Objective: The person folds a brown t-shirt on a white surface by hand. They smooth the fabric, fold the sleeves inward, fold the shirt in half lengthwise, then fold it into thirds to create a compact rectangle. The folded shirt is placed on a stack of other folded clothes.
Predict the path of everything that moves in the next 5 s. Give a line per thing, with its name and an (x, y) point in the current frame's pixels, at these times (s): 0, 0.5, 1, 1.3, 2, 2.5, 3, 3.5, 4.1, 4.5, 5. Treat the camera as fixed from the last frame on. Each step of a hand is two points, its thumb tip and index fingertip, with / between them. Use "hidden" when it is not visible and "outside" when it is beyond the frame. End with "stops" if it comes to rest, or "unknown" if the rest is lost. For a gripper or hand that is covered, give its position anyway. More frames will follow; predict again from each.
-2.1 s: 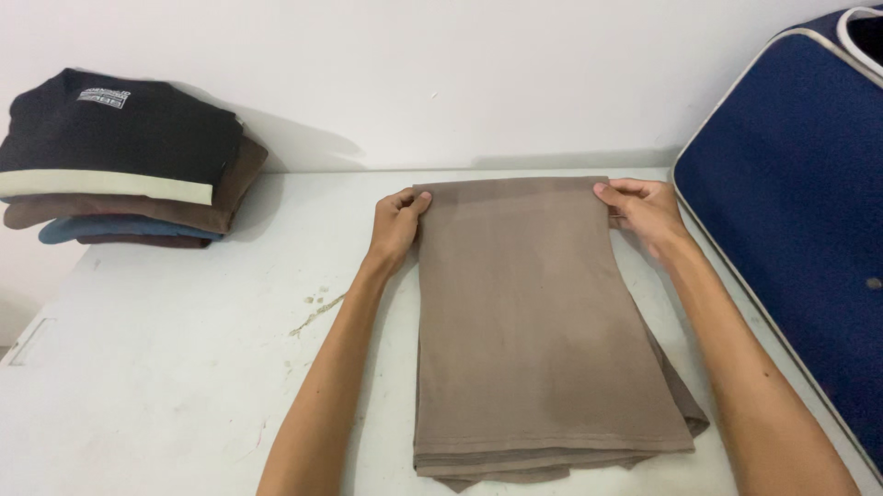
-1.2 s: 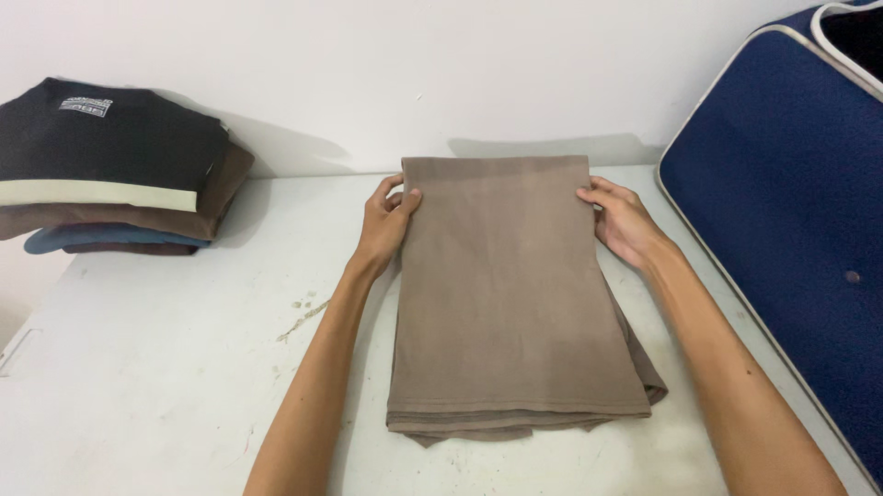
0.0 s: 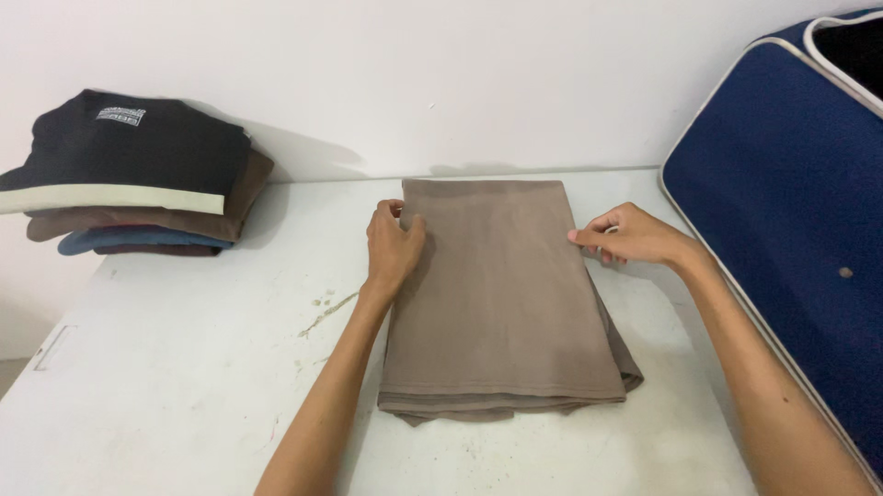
left hand: (419, 219)/(397, 201) (405, 279)/(388, 279) (409, 311)/(395, 313) (400, 316)/(399, 307) (410, 348)/(397, 309) (413, 330)/(400, 320) (496, 375)/(465, 305) (478, 292)/(456, 261) (443, 219)/(424, 187) (438, 210)/(415, 181) (432, 211)/(417, 193)
right hand: (570, 238)/(594, 260) (597, 294)/(607, 299) (605, 337)/(618, 346) (601, 337)/(616, 342) (614, 342)/(601, 316) (610, 317)/(609, 312) (506, 351)/(510, 287) (528, 261)/(538, 228) (527, 205)/(545, 178) (504, 208)/(521, 179) (525, 189)/(544, 172)

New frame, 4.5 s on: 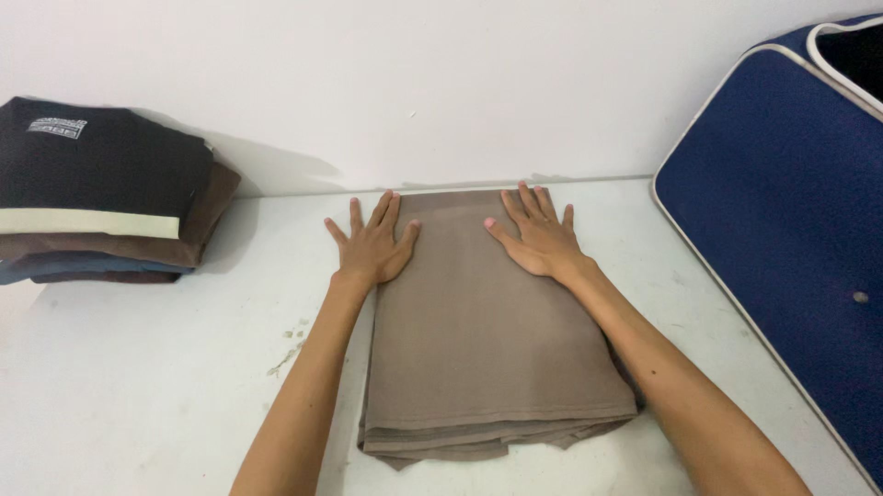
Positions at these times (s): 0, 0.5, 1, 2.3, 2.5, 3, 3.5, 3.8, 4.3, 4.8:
brown t-shirt: (480, 314) (480, 314) (480, 314) (480, 314) (491, 317) (497, 320) (499, 311) (493, 308) (490, 302) (490, 297)
left hand: (418, 226)/(394, 195) (411, 227)/(396, 208) (434, 326)/(405, 279) (446, 383)/(438, 345) (482, 452)/(483, 421) (414, 441)/(421, 409) (416, 373)/(423, 346) (414, 370)/(407, 350) (393, 402)/(392, 372) (392, 349)/(388, 337)
right hand: (487, 223)/(506, 192) (510, 203)/(529, 185) (473, 311)/(490, 266) (577, 340)/(584, 308) (556, 389)/(554, 376) (553, 423)/(549, 400) (593, 472)/(550, 387) (594, 414)/(574, 377) (580, 388)/(579, 355) (603, 355)/(606, 338)

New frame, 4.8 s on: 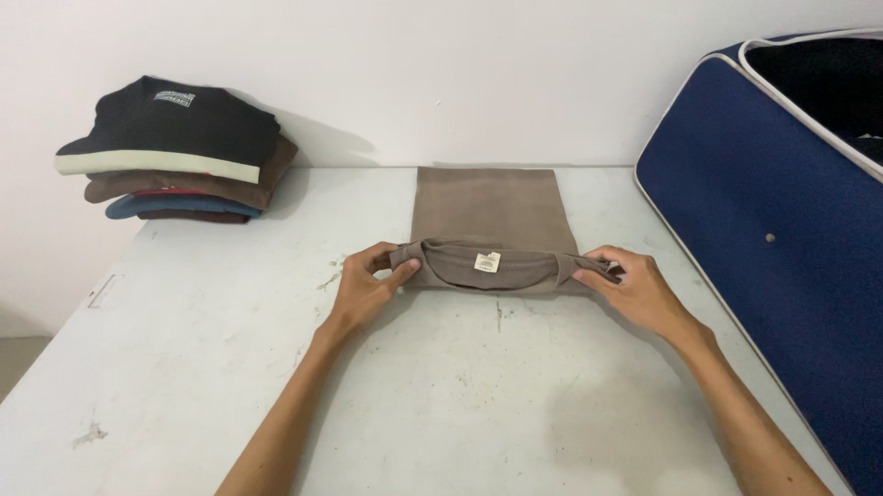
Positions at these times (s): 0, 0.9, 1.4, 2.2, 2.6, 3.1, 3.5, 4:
brown t-shirt: (491, 237) (488, 250) (501, 316) (495, 278) (491, 267) stops
left hand: (416, 264)/(412, 259) (415, 265)/(405, 269) (395, 360)/(404, 358) (408, 237)/(411, 241) (401, 230)/(408, 231) (399, 229)/(402, 222) (406, 228)/(394, 209) (485, 269)/(469, 230)
right hand: (575, 279)/(580, 271) (566, 275)/(578, 284) (583, 336)/(589, 338) (557, 238)/(555, 223) (561, 218)/(559, 212) (551, 222)/(551, 219) (558, 214)/(555, 195) (509, 264)/(513, 235)

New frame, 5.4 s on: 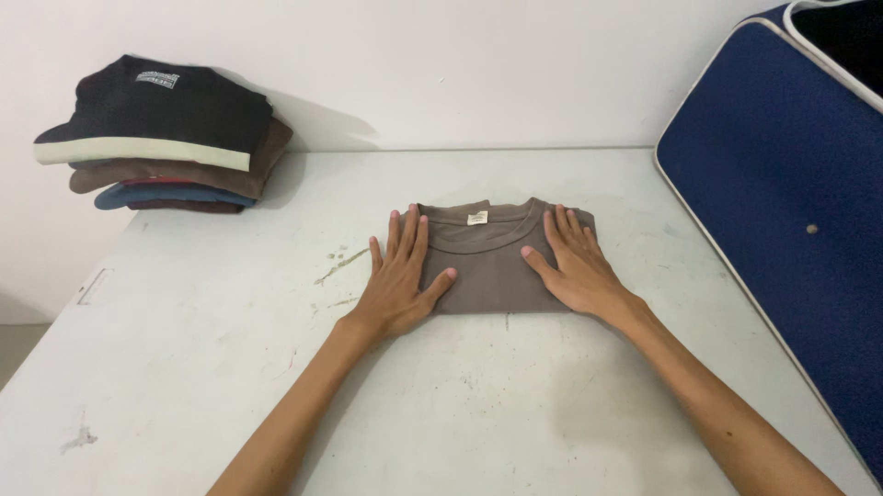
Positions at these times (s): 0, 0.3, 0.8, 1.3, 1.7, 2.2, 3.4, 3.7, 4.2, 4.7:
brown t-shirt: (493, 262) (493, 262) (493, 262) (512, 250) (500, 254) (500, 254) (505, 253) (499, 249) (498, 252) (484, 247)
left hand: (455, 272)/(421, 215) (451, 243)/(423, 205) (509, 215)/(503, 195) (547, 195)/(535, 193) (498, 214)/(483, 186) (454, 243)/(426, 202) (416, 216)/(425, 235) (408, 207)/(422, 217) (421, 216)/(429, 218) (414, 219)/(414, 226)
right hand: (524, 251)/(551, 207) (518, 258)/(546, 211) (599, 200)/(593, 190) (592, 209)/(595, 201) (539, 231)/(548, 203) (516, 248)/(539, 209) (586, 212)/(608, 206) (579, 215)/(582, 204) (559, 221)/(563, 211) (559, 211)/(557, 196)

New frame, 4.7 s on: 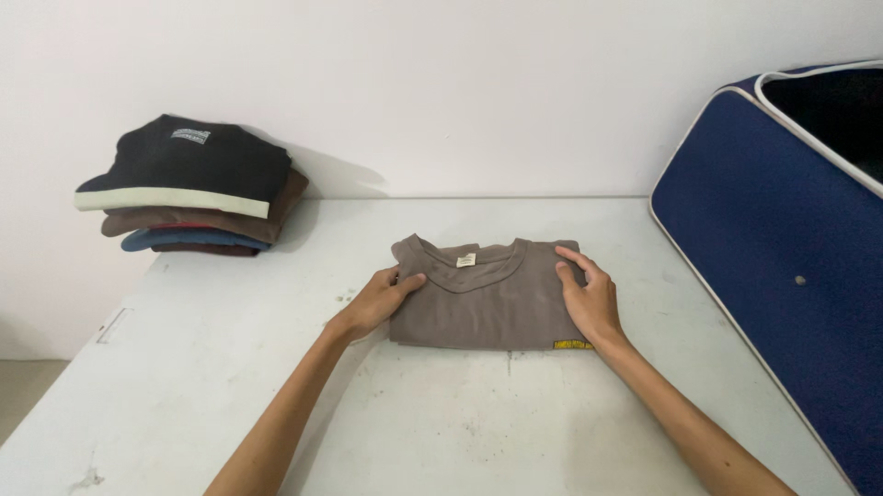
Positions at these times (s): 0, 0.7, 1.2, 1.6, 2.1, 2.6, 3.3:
brown t-shirt: (487, 298) (428, 242) (351, 198) (296, 182) (224, 163) (204, 165) (195, 169)
left hand: (421, 270)/(422, 276) (346, 214)/(365, 219) (278, 194)/(275, 166) (211, 178)/(206, 155) (142, 158)/(130, 169) (122, 161)/(99, 160) (165, 176)/(137, 164)
right hand: (559, 264)/(557, 249) (506, 224)/(504, 209) (436, 183)/(434, 169) (379, 171)/(377, 152) (307, 156)/(311, 143) (278, 168)/(287, 143) (265, 170)/(274, 158)

